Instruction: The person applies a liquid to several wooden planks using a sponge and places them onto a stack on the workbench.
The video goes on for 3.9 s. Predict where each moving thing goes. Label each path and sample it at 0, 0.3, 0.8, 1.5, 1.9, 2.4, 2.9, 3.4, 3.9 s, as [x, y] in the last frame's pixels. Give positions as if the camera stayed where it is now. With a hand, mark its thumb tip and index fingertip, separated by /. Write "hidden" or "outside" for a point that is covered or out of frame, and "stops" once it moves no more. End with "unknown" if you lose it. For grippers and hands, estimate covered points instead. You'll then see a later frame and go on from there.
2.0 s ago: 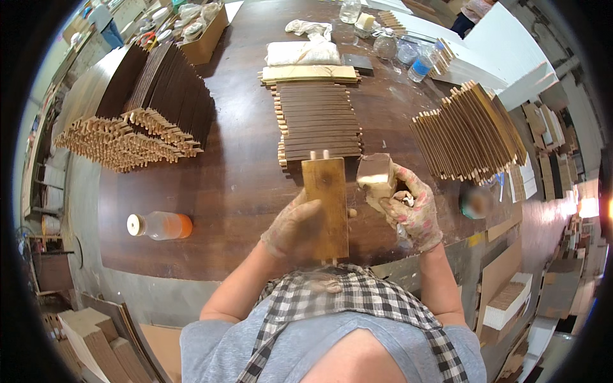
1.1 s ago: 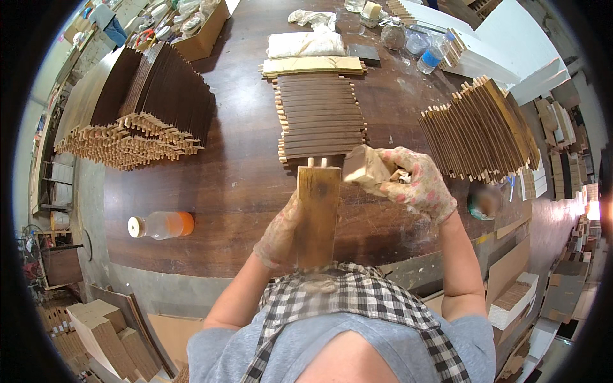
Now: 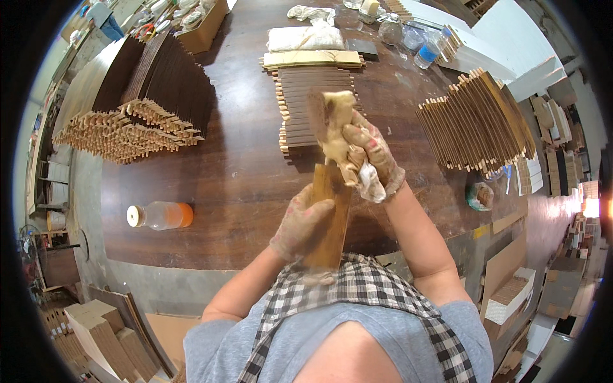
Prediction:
stained yellow sponge with rag: [338, 132] [342, 140] [348, 144] [343, 185] [335, 202] [365, 185] [317, 219] [332, 211] [354, 162]
brown wooden plank with dowels: [329, 215] [330, 223] [331, 225] [293, 167] [287, 166] [284, 166] [285, 173] [282, 173] [311, 199]
left hand: [333, 202]/[335, 185] [334, 201]/[337, 192] [337, 199]/[342, 192] [267, 162]/[298, 155] [263, 161]/[293, 152] [259, 166]/[280, 149] [249, 160]/[294, 148] [250, 162]/[296, 154] [282, 186]/[325, 189]
right hand: [351, 130]/[333, 112] [353, 138]/[334, 119] [365, 146]/[338, 123] [353, 206]/[350, 168] [351, 217]/[346, 184] [372, 211]/[373, 178] [337, 231]/[327, 201] [349, 221]/[341, 193] [365, 188]/[365, 148]

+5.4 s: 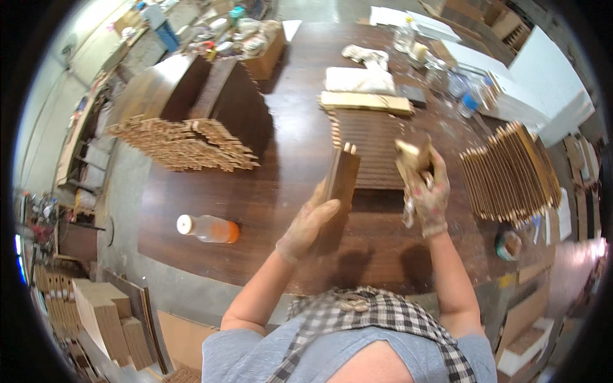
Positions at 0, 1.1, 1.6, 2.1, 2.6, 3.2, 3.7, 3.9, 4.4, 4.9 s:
stained yellow sponge with rag: [413, 168] [445, 211] [454, 227] [450, 235] [394, 216] [406, 203] [376, 230] [384, 245] [363, 247] [345, 217]
brown wooden plank with dowels: hidden [369, 203] [369, 215] [367, 230] [360, 242] [349, 234] [344, 210] [337, 204] [338, 201] [365, 207]
left hand: [336, 194]/[340, 178] [366, 232]/[377, 205] [368, 240]/[374, 212] [376, 243]/[371, 213] [346, 225]/[372, 230] [326, 215]/[359, 221] [318, 192]/[351, 193] [313, 188]/[347, 188] [313, 185]/[348, 185] [354, 213]/[369, 197]
right hand: [408, 172]/[422, 149] [442, 214]/[452, 201] [450, 230]/[460, 217] [448, 239]/[456, 225] [405, 235]/[407, 205] [412, 220]/[416, 193] [386, 245]/[385, 217] [393, 263]/[393, 234] [379, 259]/[375, 234] [348, 238]/[359, 204]

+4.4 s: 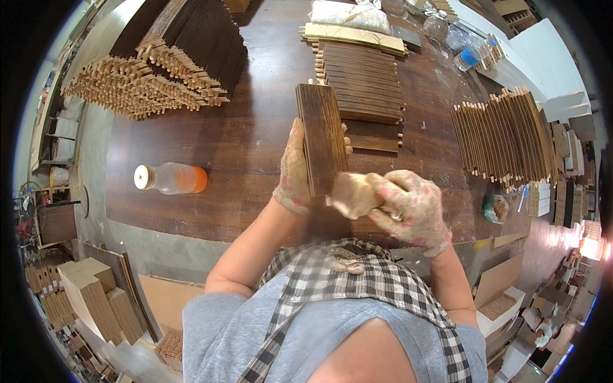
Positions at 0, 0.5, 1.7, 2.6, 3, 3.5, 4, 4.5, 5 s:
stained yellow sponge with rag: [354, 194] [335, 157] [368, 153] [409, 181] [408, 186] [362, 170] [355, 166] stops
brown wooden plank with dowels: [323, 139] [357, 147] [323, 149] [341, 173] [358, 170] [315, 169] stops
left hand: [294, 119]/[336, 121] [344, 153]/[361, 136] [315, 141]/[330, 131] [340, 137]/[361, 136] [362, 147]/[372, 136] [301, 144]/[327, 133] [292, 146]/[324, 142] [295, 143]/[331, 143] [293, 143]/[327, 148]
right hand: [371, 209]/[368, 179] [338, 182]/[353, 141] [361, 180]/[385, 139] [406, 201]/[412, 160] [410, 205]/[402, 171] [373, 179]/[352, 166] [368, 176]/[351, 169] [367, 177]/[348, 165] [359, 173]/[343, 175]

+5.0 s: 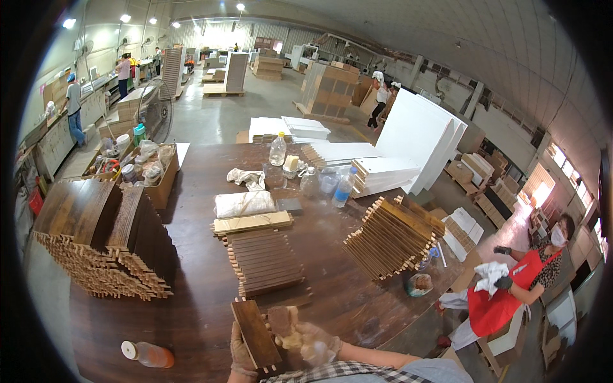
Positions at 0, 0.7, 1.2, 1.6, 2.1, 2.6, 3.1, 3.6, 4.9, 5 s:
stained yellow sponge with rag: [285, 326] [294, 329] [292, 335] [308, 338] [306, 326] [288, 339] [275, 349] [280, 301] [300, 292] [298, 298]
brown wooden plank with dowels: [256, 334] [260, 331] [250, 337] [246, 327] [243, 322] [244, 323] [244, 321] [258, 321] [268, 331] [271, 332]
left hand: [233, 320]/[259, 317] [237, 317]/[266, 314] [223, 325]/[254, 321] [221, 316]/[248, 309] [218, 313]/[247, 302] [220, 318]/[247, 307] [219, 315]/[240, 302] [235, 315]/[259, 305] [248, 324]/[275, 318] [255, 325]/[276, 319]
right hand: [291, 326]/[280, 332] [312, 330]/[289, 329] [300, 337]/[286, 329] [317, 339]/[301, 326] [309, 339]/[303, 313] [302, 345]/[291, 327] [292, 353]/[278, 334] [280, 321]/[279, 292] [316, 302]/[305, 284] [312, 309]/[301, 289]

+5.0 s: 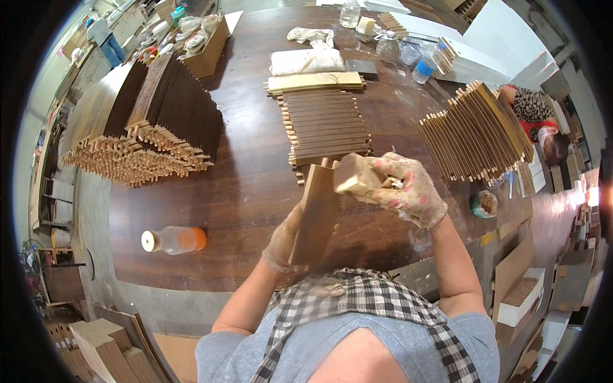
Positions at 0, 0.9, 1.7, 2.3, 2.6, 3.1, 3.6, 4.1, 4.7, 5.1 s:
stained yellow sponge with rag: [358, 177] [292, 220] [347, 187] [360, 193] [363, 182] [361, 199] [355, 203] [355, 203] [376, 196] [385, 203]
brown wooden plank with dowels: [316, 214] [320, 200] [281, 178] [154, 71] [261, 139] [277, 218] [258, 187] [151, 79] hidden hidden
left hand: [297, 205]/[326, 198] [308, 206]/[330, 197] [282, 175]/[280, 153] [166, 83]/[153, 62] [234, 119]/[257, 107] [276, 219]/[267, 199] [267, 198]/[248, 168] [160, 89]/[153, 76] [297, 154]/[299, 129] [339, 193]/[333, 174]
right hand: [372, 195]/[364, 165] [303, 227]/[303, 205] [337, 206]/[347, 172] [357, 207]/[363, 178] [362, 194]/[362, 172] [357, 206]/[358, 186] [352, 214]/[353, 188] [353, 211]/[353, 190] [372, 202]/[373, 189] [382, 203]/[384, 196]

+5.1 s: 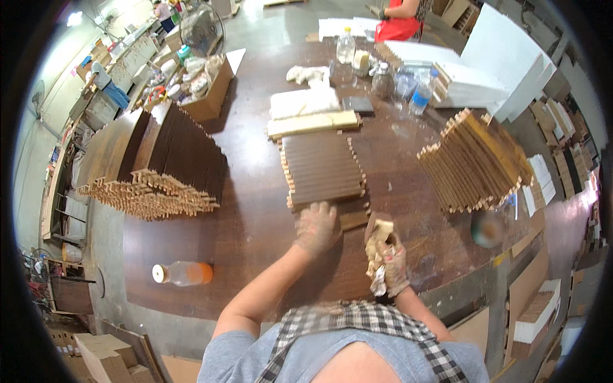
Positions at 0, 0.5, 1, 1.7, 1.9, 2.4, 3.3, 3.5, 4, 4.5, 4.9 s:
stained yellow sponge with rag: [379, 241] [380, 238] [348, 223] [330, 217] [333, 217] [294, 276] [293, 211] [353, 147] [352, 212] [352, 226] [332, 214]
brown wooden plank with dowels: [333, 220] [311, 245] [306, 261] [301, 260] [290, 244] [282, 231] [320, 253] [310, 251] [270, 241] [274, 229] [303, 251]
left hand: [337, 231]/[331, 213] [306, 240]/[316, 230] [275, 243]/[315, 235] [274, 240]/[309, 236] [265, 229]/[300, 223] [261, 225]/[289, 216] [299, 238]/[330, 230] [305, 241]/[324, 225] [273, 245]/[286, 235] [260, 250]/[281, 241] [296, 249]/[299, 227]
right hand: [376, 241]/[379, 234] [377, 242]/[378, 231] [353, 240]/[355, 204] [341, 232]/[341, 203] [346, 235]/[343, 204] [318, 279]/[304, 257] [302, 217]/[297, 198] [348, 161]/[360, 136] [349, 224]/[357, 197] [348, 232]/[353, 206] [337, 222]/[329, 197]

